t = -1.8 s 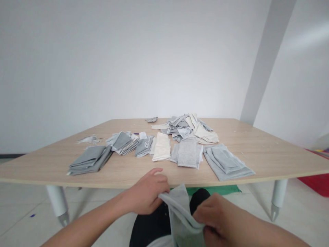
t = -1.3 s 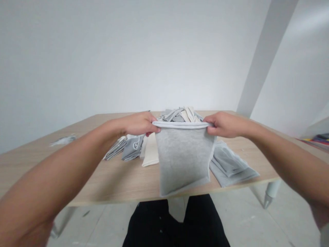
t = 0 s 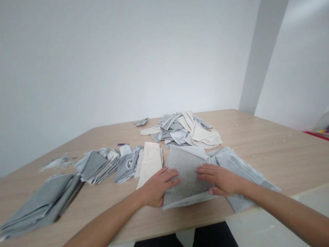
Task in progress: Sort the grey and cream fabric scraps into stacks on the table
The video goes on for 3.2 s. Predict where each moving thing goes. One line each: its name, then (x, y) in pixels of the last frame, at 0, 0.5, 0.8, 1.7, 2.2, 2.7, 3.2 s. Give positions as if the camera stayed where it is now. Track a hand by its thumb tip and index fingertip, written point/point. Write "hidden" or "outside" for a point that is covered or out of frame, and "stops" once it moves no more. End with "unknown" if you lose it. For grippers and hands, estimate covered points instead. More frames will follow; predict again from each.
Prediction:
grey fabric piece: (188, 177) (187, 174) (187, 174) (184, 155) (181, 154) (189, 159) (187, 153)
left hand: (168, 198)/(181, 181) (170, 197)/(180, 185) (171, 195)/(179, 186) (170, 150)/(171, 152) (167, 149)/(169, 151) (171, 157)/(170, 159) (173, 149)/(173, 150)
right hand: (208, 195)/(196, 178) (193, 163)/(188, 154) (193, 151)/(190, 150) (196, 175)/(197, 153) (201, 170)/(196, 154) (206, 169)/(200, 162) unknown

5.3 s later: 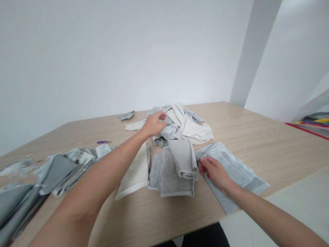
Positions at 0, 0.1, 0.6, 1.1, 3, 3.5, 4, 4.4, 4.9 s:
cream fabric piece: (196, 130) (196, 130) (196, 130) (193, 126) (186, 157) (161, 166) (157, 201) outside (127, 226)
left hand: (169, 124)/(171, 119) (169, 127)/(172, 122) (174, 161)/(178, 157) (171, 174)/(176, 164) unknown
right hand: (200, 157)/(200, 166) (201, 160)/(201, 169) (194, 166)/(196, 173) (194, 138)/(194, 132) (212, 65)/(210, 87) (210, 121)/(206, 127) (214, 154)/(192, 160) (188, 219)/(182, 191) (184, 198)/(181, 195)

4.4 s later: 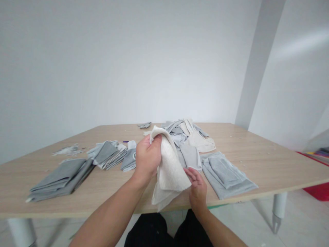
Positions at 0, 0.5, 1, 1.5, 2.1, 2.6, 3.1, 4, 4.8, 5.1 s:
cream fabric piece: (170, 168) (163, 165) (174, 145) (183, 159) (185, 165) (182, 159) (180, 171) (156, 155) stops
left hand: (162, 136)/(162, 141) (155, 132)/(155, 135) (159, 130)/(159, 131) (181, 143)/(181, 140) (184, 157)/(183, 142) (179, 155)/(180, 150) (167, 164)/(171, 163) (150, 149)/(150, 150) (155, 188)/(162, 163) (157, 180)/(165, 163)
right hand: (192, 178)/(189, 169) (190, 172)/(187, 173) (201, 129)/(200, 133) (183, 133)/(183, 142) (180, 136)/(184, 142) (187, 145)/(189, 148) (187, 152)/(192, 156) (163, 137)/(164, 136) (183, 194)/(177, 168) (185, 184)/(177, 166)

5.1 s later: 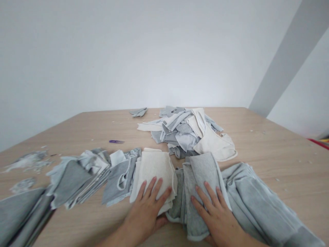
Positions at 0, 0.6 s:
left hand: (160, 219)/(171, 190) (160, 228)/(168, 198)
right hand: (204, 228)/(191, 200) outside/(198, 196)

